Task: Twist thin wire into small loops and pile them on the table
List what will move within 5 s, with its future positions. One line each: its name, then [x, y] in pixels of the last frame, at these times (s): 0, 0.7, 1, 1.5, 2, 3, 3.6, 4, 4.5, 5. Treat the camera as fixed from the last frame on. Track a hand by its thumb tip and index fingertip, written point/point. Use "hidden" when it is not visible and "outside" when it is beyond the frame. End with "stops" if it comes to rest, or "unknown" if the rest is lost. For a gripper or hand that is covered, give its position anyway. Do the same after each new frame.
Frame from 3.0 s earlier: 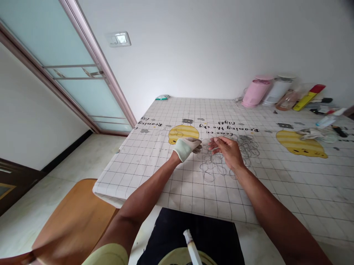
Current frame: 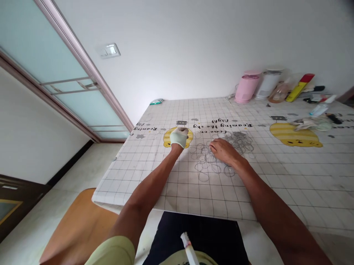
left hand: [186, 131]/[189, 131] [194, 137]/[196, 140] [206, 142]/[204, 145] [211, 148]/[209, 149] [201, 135]/[203, 134] [202, 144]/[208, 143] [201, 140]/[205, 138] [199, 140]/[203, 137] [199, 137]/[202, 135] [202, 140]/[206, 140]
right hand: [212, 145]/[213, 151] [208, 139]/[204, 137] [205, 142]/[201, 142] [203, 141]/[202, 139] [210, 136]/[208, 139] [209, 139]/[205, 141] [208, 139]/[204, 137] [207, 140]/[203, 139] [213, 136]/[210, 129] [209, 139]/[203, 138]

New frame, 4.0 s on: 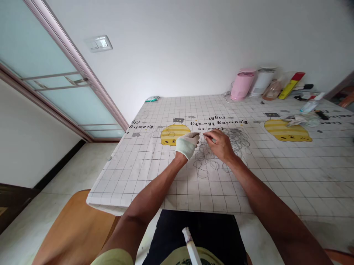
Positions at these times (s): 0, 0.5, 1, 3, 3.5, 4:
thin dark wire loop: [201, 135] [202, 133] [203, 135] [204, 142] [204, 137] [201, 137]
right hand: [206, 137]/[202, 136] [212, 132]/[209, 126] [208, 136]/[202, 135] [204, 138]/[203, 139] [209, 135]/[208, 136] [207, 137]/[206, 139]

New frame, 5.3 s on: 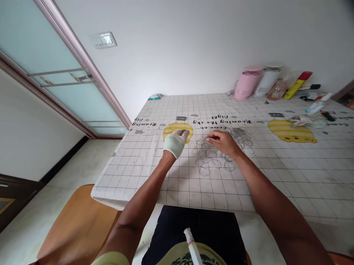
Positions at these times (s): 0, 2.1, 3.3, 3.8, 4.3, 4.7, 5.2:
thin dark wire loop: [197, 136] [162, 130] [174, 146] [198, 139] [172, 147] [172, 147] [118, 122]
left hand: [187, 134]/[190, 139] [158, 127]/[161, 127] [173, 147]/[174, 143] [192, 139]/[195, 141] [166, 147]/[170, 147] [166, 150]/[169, 149] [101, 129]/[110, 131]
right hand: [206, 139]/[206, 140] [232, 122]/[230, 126] [209, 135]/[208, 135] [212, 132]/[212, 131] [195, 190]/[187, 189] [195, 188]/[187, 189] [115, 122]/[123, 122]

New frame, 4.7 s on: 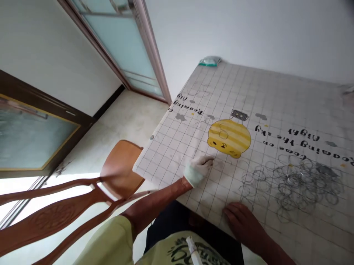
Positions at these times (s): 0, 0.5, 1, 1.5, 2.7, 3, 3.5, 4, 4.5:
thin dark wire loop: [217, 160] [179, 145] hidden hidden hidden hidden outside outside outside
left hand: [210, 161]/[213, 159] [157, 155]/[166, 153] unknown
right hand: [230, 216]/[221, 212] [185, 173]/[187, 156] unknown

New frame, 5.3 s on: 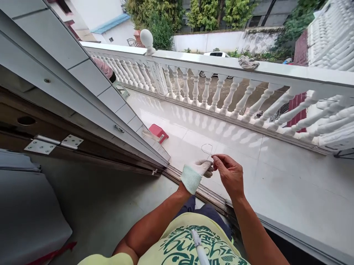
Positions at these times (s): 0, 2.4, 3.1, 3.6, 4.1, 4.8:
thin dark wire loop: [207, 149] [156, 47] [163, 45] [172, 48] [168, 56] [141, 56]
right hand: [214, 158]/[212, 158] [159, 49]/[158, 50] [165, 44]/[164, 47] [173, 44]/[173, 46] [166, 48]/[166, 52] [139, 49]/[140, 54]

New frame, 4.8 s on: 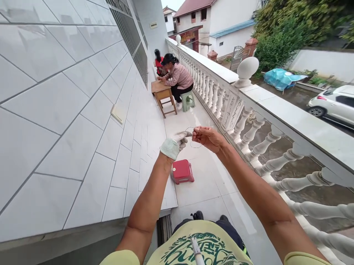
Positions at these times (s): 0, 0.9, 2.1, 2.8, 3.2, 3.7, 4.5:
thin dark wire loop: [193, 138] [195, 170] [158, 177] [167, 178] [174, 156] [169, 155] [175, 180]
left hand: [189, 133]/[190, 134] [185, 159]/[185, 154] [148, 166]/[151, 164] [157, 168]/[160, 162] [160, 149]/[166, 146] [160, 146]/[164, 144] [169, 168]/[170, 163]
right hand: [195, 129]/[196, 132] [193, 158]/[194, 159] [157, 172]/[159, 167] [162, 169]/[162, 170] [160, 144]/[164, 147] [156, 142]/[161, 143] [164, 160]/[168, 162]

